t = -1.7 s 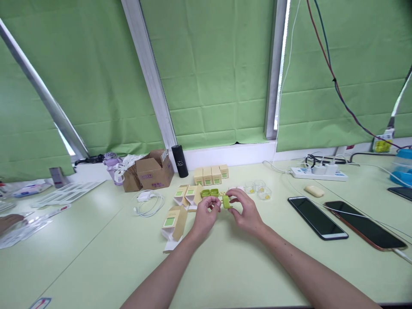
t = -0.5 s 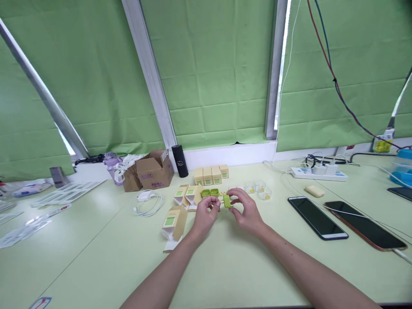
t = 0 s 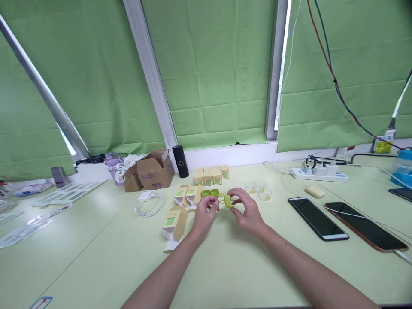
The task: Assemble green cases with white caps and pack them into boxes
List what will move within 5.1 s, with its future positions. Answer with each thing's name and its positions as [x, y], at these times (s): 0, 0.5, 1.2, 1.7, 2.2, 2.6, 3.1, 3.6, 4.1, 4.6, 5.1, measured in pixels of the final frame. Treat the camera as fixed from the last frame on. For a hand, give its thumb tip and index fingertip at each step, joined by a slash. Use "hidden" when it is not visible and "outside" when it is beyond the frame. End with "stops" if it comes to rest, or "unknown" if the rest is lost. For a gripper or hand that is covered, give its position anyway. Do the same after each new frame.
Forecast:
left hand: [219, 200]/[218, 203] [220, 204]/[218, 194] [223, 208]/[222, 196] [221, 209]/[222, 196] [221, 209]/[222, 196] [222, 207]/[222, 196] [223, 207]/[222, 196] [223, 207]/[222, 195] [223, 204]/[220, 194] [219, 199]/[220, 202] [215, 198]/[220, 213]
right hand: [234, 209]/[227, 195] [233, 209]/[226, 195] [232, 208]/[224, 199] [232, 207]/[224, 203] [232, 207]/[223, 203] [232, 207]/[222, 203] [232, 206]/[223, 203] [232, 206]/[222, 203] [231, 206]/[225, 196] stops

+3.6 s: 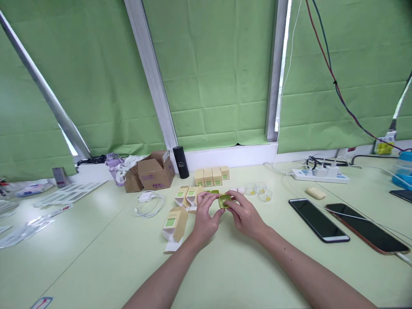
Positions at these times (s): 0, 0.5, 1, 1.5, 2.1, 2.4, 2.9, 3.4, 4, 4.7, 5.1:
green plastic case: [225, 202] [224, 200] [223, 198] [224, 204] [230, 201] [229, 202] [225, 202] [218, 198] stops
left hand: [223, 208]/[222, 196] [224, 205]/[221, 195] [219, 200]/[220, 203] [216, 199]/[221, 214] [219, 202]/[219, 198] [226, 208]/[221, 193] [226, 209]/[222, 196] [221, 204]/[214, 192] [218, 202]/[214, 192] [214, 196]/[216, 193] [214, 196]/[217, 195]
right hand: [232, 208]/[222, 204] [231, 207]/[225, 197] [234, 207]/[224, 198] [230, 210]/[224, 197] [235, 200]/[229, 196] [235, 199]/[230, 195] [232, 198]/[232, 195] [241, 200]/[236, 193] [234, 197]/[231, 193] [236, 193]/[234, 192] [234, 196]/[235, 191]

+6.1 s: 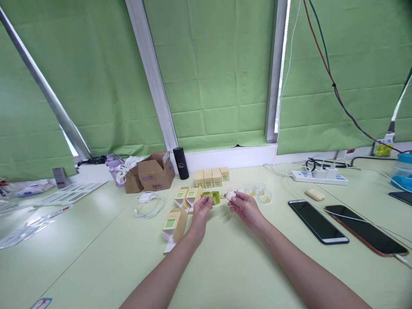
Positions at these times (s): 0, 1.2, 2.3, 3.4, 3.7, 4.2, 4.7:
white cap insert: [230, 197] [226, 200] [225, 201] [222, 199] [222, 201] stops
left hand: [214, 197]/[217, 197] [220, 200]/[218, 194] stops
right hand: [230, 198]/[229, 193] [224, 201]/[223, 200] [223, 200]/[221, 201] [221, 205]/[223, 200] [224, 208]/[223, 196] [225, 208]/[220, 200] [226, 207]/[218, 199]

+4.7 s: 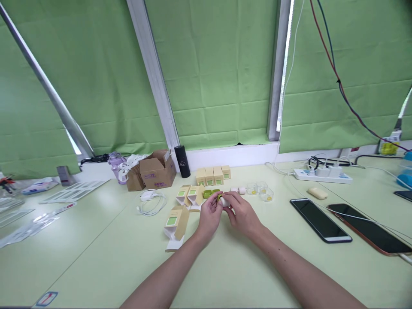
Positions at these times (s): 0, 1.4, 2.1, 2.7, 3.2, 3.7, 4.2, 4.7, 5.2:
white cap insert: [223, 202] [222, 201] [224, 202] [225, 197] [229, 192] hidden hidden hidden [221, 197]
right hand: [227, 205]/[220, 197] [228, 206]/[220, 198] [228, 207]/[221, 194] [228, 204]/[226, 193] [229, 195]/[230, 189] [230, 191]/[229, 190] [231, 192]/[228, 198] [231, 192]/[228, 199] [257, 188]/[266, 180]

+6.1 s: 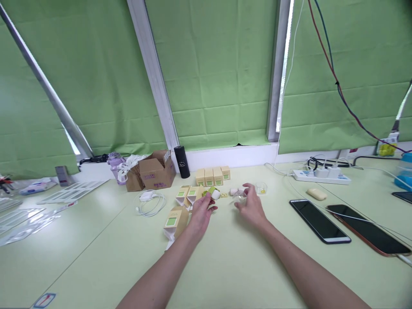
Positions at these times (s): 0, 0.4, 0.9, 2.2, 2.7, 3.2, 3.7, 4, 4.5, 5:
green plastic case: [212, 191] [212, 191] [211, 191] [212, 191] [216, 193] [218, 195] [219, 196] [220, 197] stops
white cap insert: [216, 195] [215, 194] [215, 193] [216, 194] [219, 197] [221, 200] [223, 200] [223, 201] hidden hidden
clear plastic cover: [239, 197] [228, 207] [228, 208] [223, 203] stops
left hand: [211, 193]/[212, 197] [210, 193]/[212, 198] [209, 192]/[211, 198] [211, 193]/[215, 196] [215, 194]/[218, 194] [218, 196]/[218, 196] [219, 197]/[218, 194] stops
right hand: [239, 202]/[244, 187] [232, 216]/[231, 195] [232, 213]/[229, 203] [228, 201]/[227, 196] [226, 203]/[227, 197] [226, 203]/[227, 196] [226, 203]/[227, 196] [227, 203]/[227, 197] [225, 206]/[226, 201] [223, 209]/[224, 200]

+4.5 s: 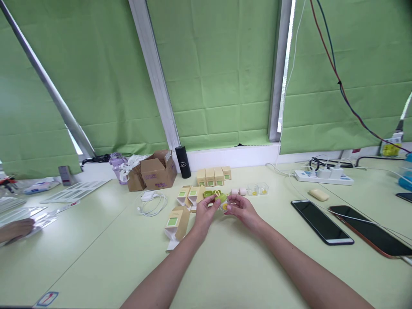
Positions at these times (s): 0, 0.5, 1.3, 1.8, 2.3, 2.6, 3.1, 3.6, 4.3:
green plastic case: [221, 198] [223, 199] [223, 199] [225, 197] [226, 197] [227, 196] [230, 195] [227, 197] [224, 201]
clear plastic cover: [225, 204] [225, 205] [225, 205] [226, 202] [226, 201] [228, 199] [231, 197] [229, 200] [226, 202]
left hand: [222, 199]/[221, 197] [222, 199]/[220, 194] [220, 199]/[220, 194] [226, 206]/[221, 193] [227, 204]/[222, 194] [226, 204]/[219, 192] [224, 203]/[221, 198] [227, 205]/[221, 195] [228, 207]/[224, 195]
right hand: [226, 206]/[227, 201] [224, 209]/[225, 200] [225, 208]/[225, 199] [228, 203]/[230, 191] [229, 200]/[228, 192] [234, 196]/[230, 190] [236, 194]/[233, 192] [233, 200]/[235, 189] [230, 206]/[232, 190]

